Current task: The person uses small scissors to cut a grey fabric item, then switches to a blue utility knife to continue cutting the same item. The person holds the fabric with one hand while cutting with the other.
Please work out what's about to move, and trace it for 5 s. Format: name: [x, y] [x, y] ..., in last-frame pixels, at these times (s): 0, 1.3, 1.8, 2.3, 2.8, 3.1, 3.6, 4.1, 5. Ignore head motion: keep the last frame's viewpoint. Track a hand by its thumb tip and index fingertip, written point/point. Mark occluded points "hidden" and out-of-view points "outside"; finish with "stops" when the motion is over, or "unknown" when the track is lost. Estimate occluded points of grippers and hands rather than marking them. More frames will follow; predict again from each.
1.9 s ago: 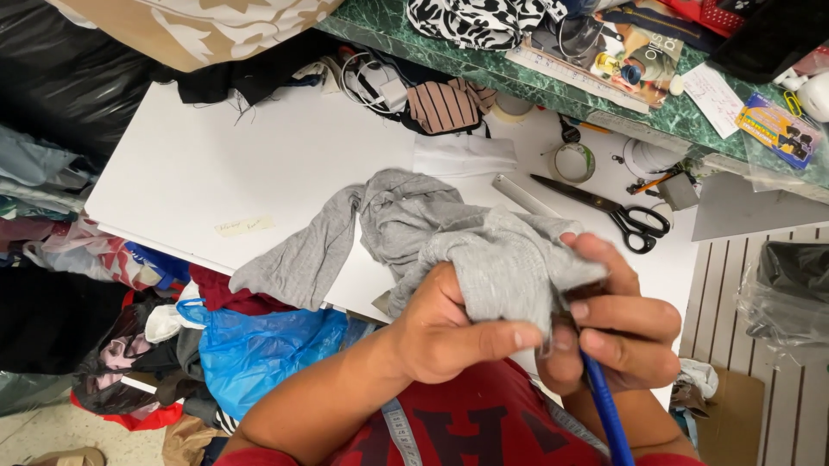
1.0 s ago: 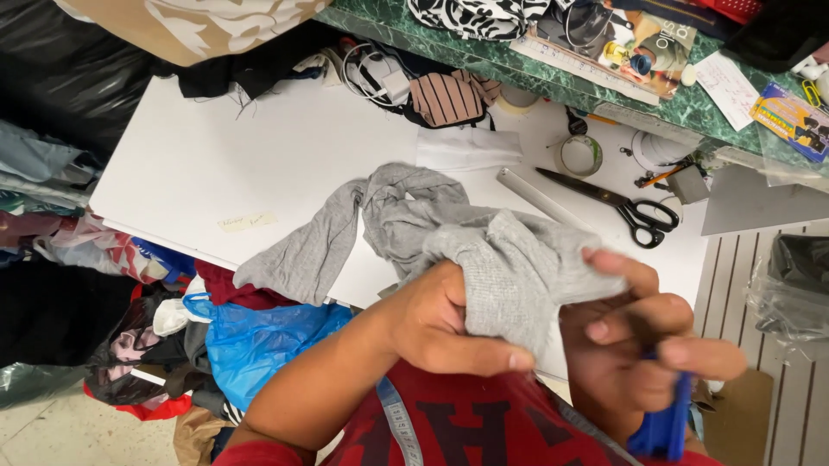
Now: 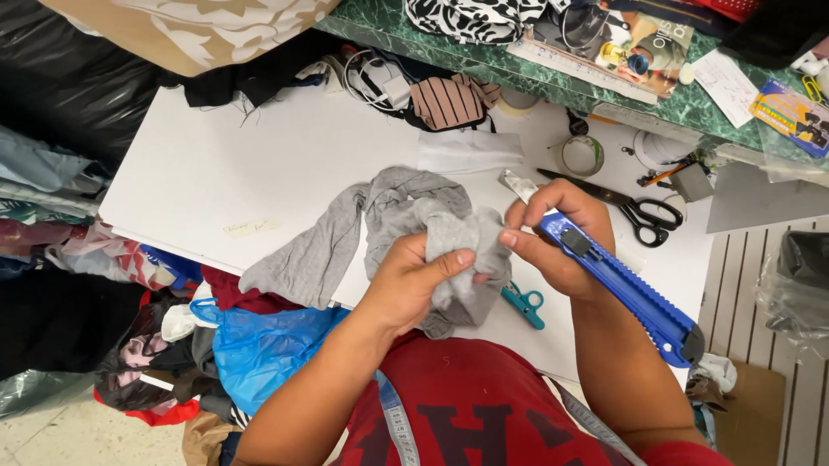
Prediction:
grey fabric garment: [404, 233] [438, 239] [421, 228] [422, 234] [427, 237] [430, 234] [401, 239] [395, 238] [420, 237]
blue utility knife: [614, 276] [628, 397] [673, 393] [607, 374] [614, 372] [617, 384] [617, 277] [602, 276] [594, 357]
left hand: [475, 250]/[474, 253] [550, 305]/[545, 310] [528, 267]/[506, 290] [536, 287]/[516, 307] [541, 307]/[531, 322] [540, 317]/[522, 331] [503, 269]/[488, 278] [465, 256]/[463, 258] [535, 260]/[543, 277]
right hand: [502, 246]/[531, 236] [602, 344]/[627, 346] [638, 344]/[647, 328] [574, 305]/[616, 307] [571, 309]/[602, 312] [571, 325]/[599, 326] [510, 235]/[541, 227] [490, 230]/[526, 227] [559, 287]/[597, 287]

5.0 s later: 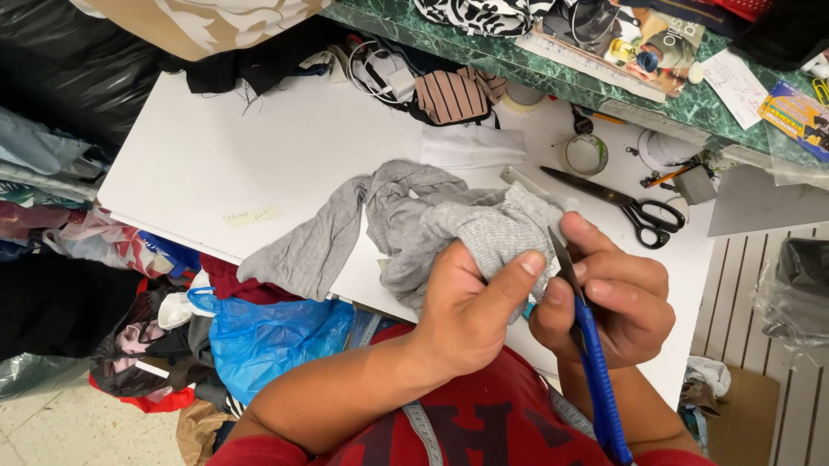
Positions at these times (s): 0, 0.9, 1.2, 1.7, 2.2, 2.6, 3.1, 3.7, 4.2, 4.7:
grey fabric garment: [421, 230] [451, 235] [449, 236] [454, 239] [453, 237] [447, 238] [417, 226] [403, 231] stops
blue utility knife: [593, 356] [638, 385] [647, 397] [649, 390] [656, 396] [644, 395] [606, 307] [582, 325] [570, 312] [587, 305]
left hand: [536, 257]/[544, 274] [583, 318]/[567, 335] [574, 328]/[553, 338] [572, 358]/[569, 353] [546, 374]/[532, 371] [528, 381]/[527, 378] [511, 311]/[473, 304] [481, 294]/[484, 295] [452, 279]/[449, 301] [464, 278]/[463, 265]
right hand: [560, 285]/[599, 286] [632, 337]/[657, 338] [634, 340]/[653, 347] [635, 349]/[660, 351] [642, 367]/[659, 361] [619, 344]/[632, 351] [533, 276]/[550, 243] [481, 304]/[513, 280] [485, 295]/[508, 275] [490, 273]/[508, 262]

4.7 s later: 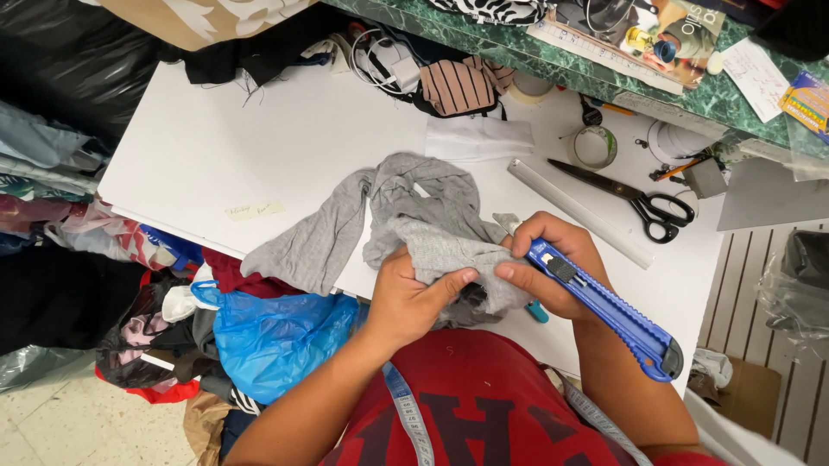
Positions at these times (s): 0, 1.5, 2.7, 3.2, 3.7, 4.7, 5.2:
grey fabric garment: [412, 230] [438, 230] [430, 237] [419, 225] [415, 241] [396, 232] [376, 212]
blue utility knife: [598, 302] [646, 383] [628, 386] [657, 314] [600, 315] [551, 413] [513, 368]
left hand: [472, 274]/[471, 260] [559, 318]/[573, 311] [520, 355]/[524, 347] [515, 319]/[480, 313] [479, 289]/[474, 292] [499, 255]/[510, 252] [481, 228]/[485, 243]
right hand: [499, 268]/[517, 257] [624, 342]/[651, 335] [584, 334]/[601, 335] [592, 278]/[593, 243] [505, 277]/[530, 271] [512, 314]/[545, 302] [500, 271]/[525, 280]

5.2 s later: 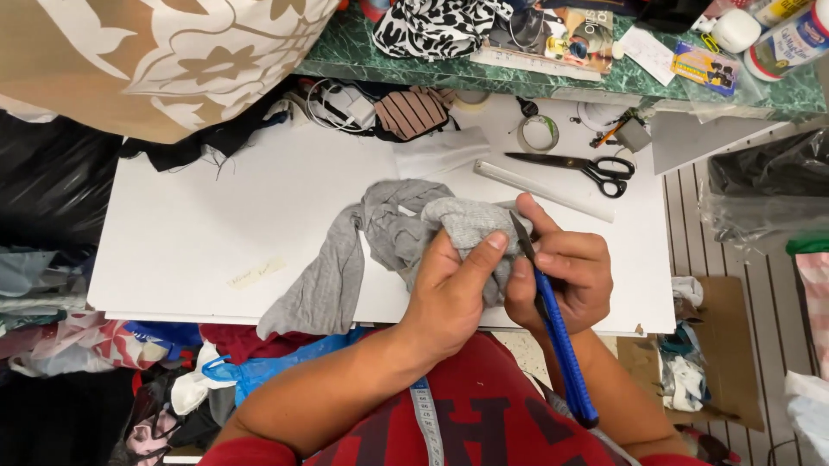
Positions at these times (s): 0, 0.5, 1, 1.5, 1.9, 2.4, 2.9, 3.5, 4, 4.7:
grey fabric garment: [407, 239] [410, 237] [421, 247] [424, 253] [421, 252] [399, 240] [396, 244] [393, 236] [399, 236] [412, 240]
blue utility knife: [556, 330] [583, 357] [574, 355] [594, 373] [591, 377] [562, 286] [576, 281] [571, 367] [562, 341] [593, 362]
left hand: [502, 226]/[508, 238] [505, 268]/[505, 285] [513, 290]/[506, 313] [499, 330]/[503, 332] [485, 344]/[481, 345] [484, 295]/[437, 303] [476, 278]/[482, 260] [472, 249]/[486, 255] [496, 246]/[497, 277] [495, 298]/[531, 247]
right hand: [520, 257]/[542, 258] [554, 308]/[581, 307] [543, 305]/[571, 309] [576, 334]/[596, 333] [562, 328]/[579, 331] [477, 264]/[499, 248] [473, 256]/[507, 247] [523, 304]/[515, 291] [525, 285]/[551, 285] [574, 322]/[596, 319]

